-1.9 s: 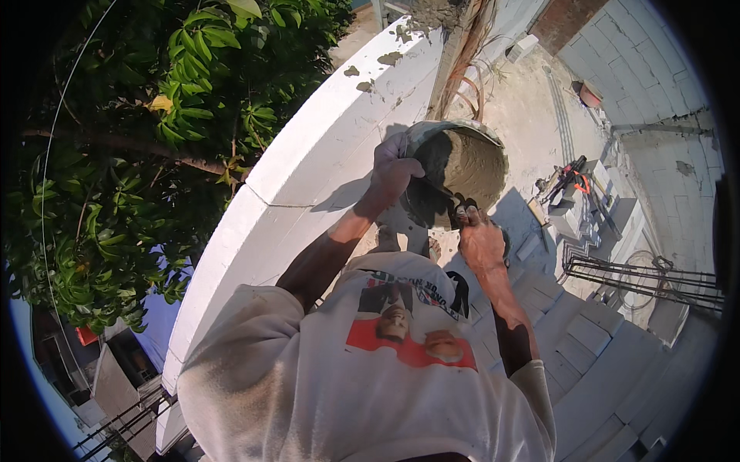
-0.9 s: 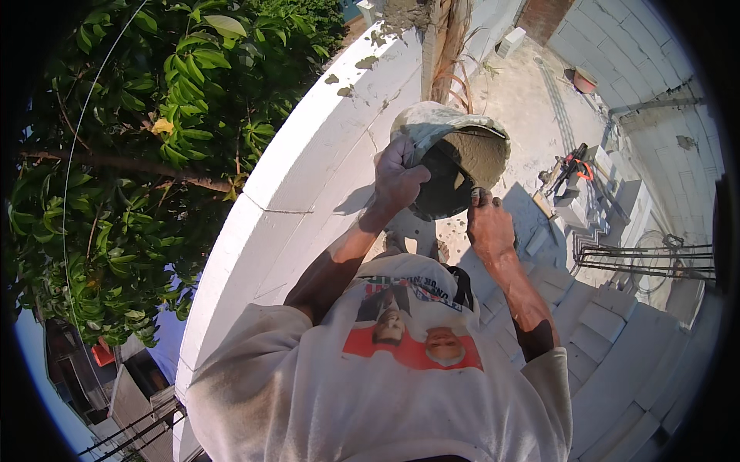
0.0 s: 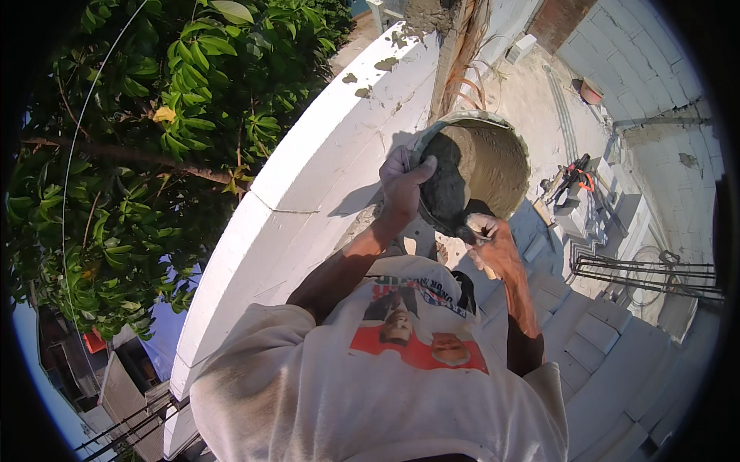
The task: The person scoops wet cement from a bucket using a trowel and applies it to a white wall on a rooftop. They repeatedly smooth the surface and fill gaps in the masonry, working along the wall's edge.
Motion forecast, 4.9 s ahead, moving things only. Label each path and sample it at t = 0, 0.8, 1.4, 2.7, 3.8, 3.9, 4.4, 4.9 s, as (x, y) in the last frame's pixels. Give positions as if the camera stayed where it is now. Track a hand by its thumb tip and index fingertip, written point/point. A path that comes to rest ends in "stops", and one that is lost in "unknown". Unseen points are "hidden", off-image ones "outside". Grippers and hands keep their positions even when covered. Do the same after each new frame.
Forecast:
grey cement bucket: (472, 173) (395, 216) (429, 186) (455, 190) (303, 318) (268, 339) (129, 249) (215, 215)
wooden-handled trowel: (475, 219) outside (461, 201) (466, 222) (436, 39) (413, 62) (406, 128) hidden
left hand: (429, 163)/(421, 165) (374, 220)/(366, 219) (397, 190)/(387, 184) (431, 209)/(415, 204) (264, 339)/(263, 350) (226, 368)/(225, 372) (112, 282)/(116, 287) (202, 221)/(196, 226)
right hand: (469, 241)/(467, 235) outside (478, 227)/(475, 212) (459, 241)/(459, 237) (471, 65)/(452, 68) (457, 92)/(434, 90) (393, 111)/(385, 99) unknown

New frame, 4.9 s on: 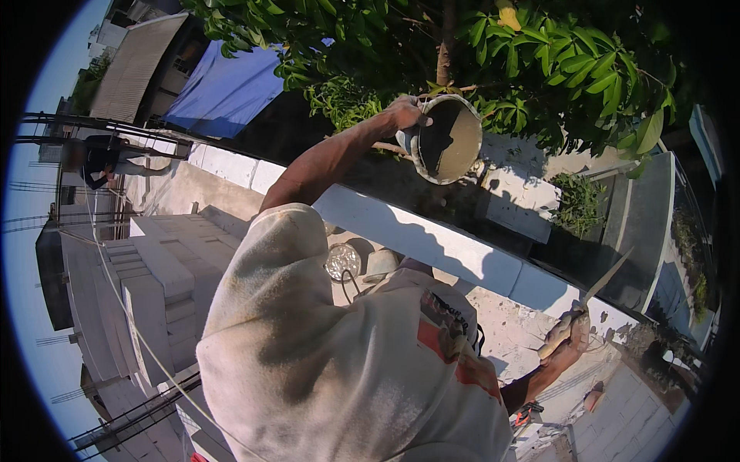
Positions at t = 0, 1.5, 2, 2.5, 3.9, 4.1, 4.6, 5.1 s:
wooden-handled trowel: hidden hidden (596, 302) (604, 355) (642, 354) (649, 346) (631, 341) (633, 336)
left hand: (429, 122)/(420, 115) (379, 136)/(374, 122) (478, 291)/(496, 275) (455, 321)/(461, 310) (425, 269)/(424, 264) (419, 265)/(416, 263) (400, 260)/(403, 259) (398, 255)/(402, 255)

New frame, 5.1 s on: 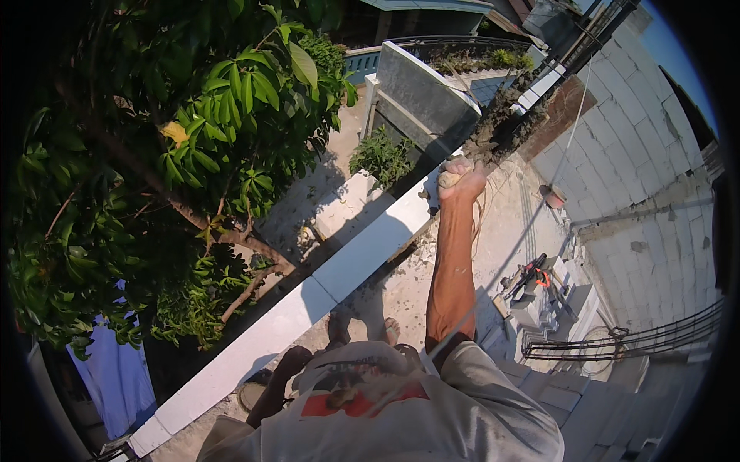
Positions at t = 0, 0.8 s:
wooden-handled trowel: (474, 155) (507, 142)
right hand: (485, 158)/(474, 164) (519, 158)/(510, 155)

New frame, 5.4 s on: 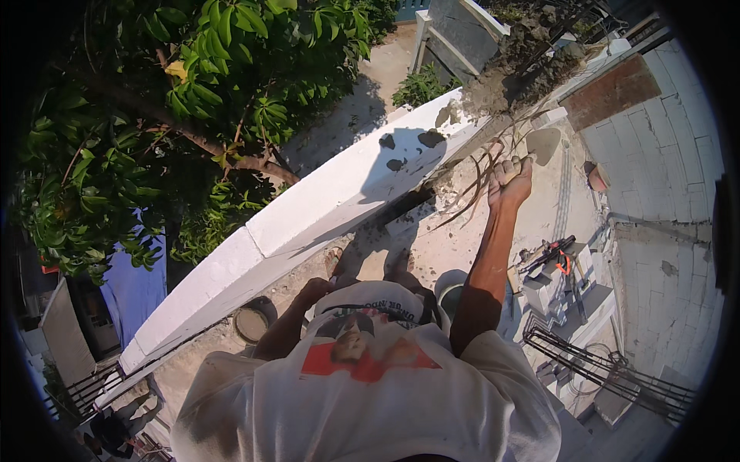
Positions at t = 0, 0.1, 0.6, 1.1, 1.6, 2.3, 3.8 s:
wooden-handled trowel: (538, 150) (508, 140) (479, 172) (472, 184) (472, 179) (471, 184) (571, 157)
left hand: (331, 293)/(328, 292) (333, 289)/(329, 287) (327, 330)/(312, 318) (340, 340)/(319, 318) (350, 339)/(325, 319) (351, 340)/(333, 319) (354, 320)/(348, 309)
right hand: (521, 157)/(507, 160) (504, 161)/(493, 164) (468, 182)/(459, 186) (458, 179)/(451, 178) (457, 174)/(452, 175) (450, 176)/(445, 181) (587, 146)/(573, 144)

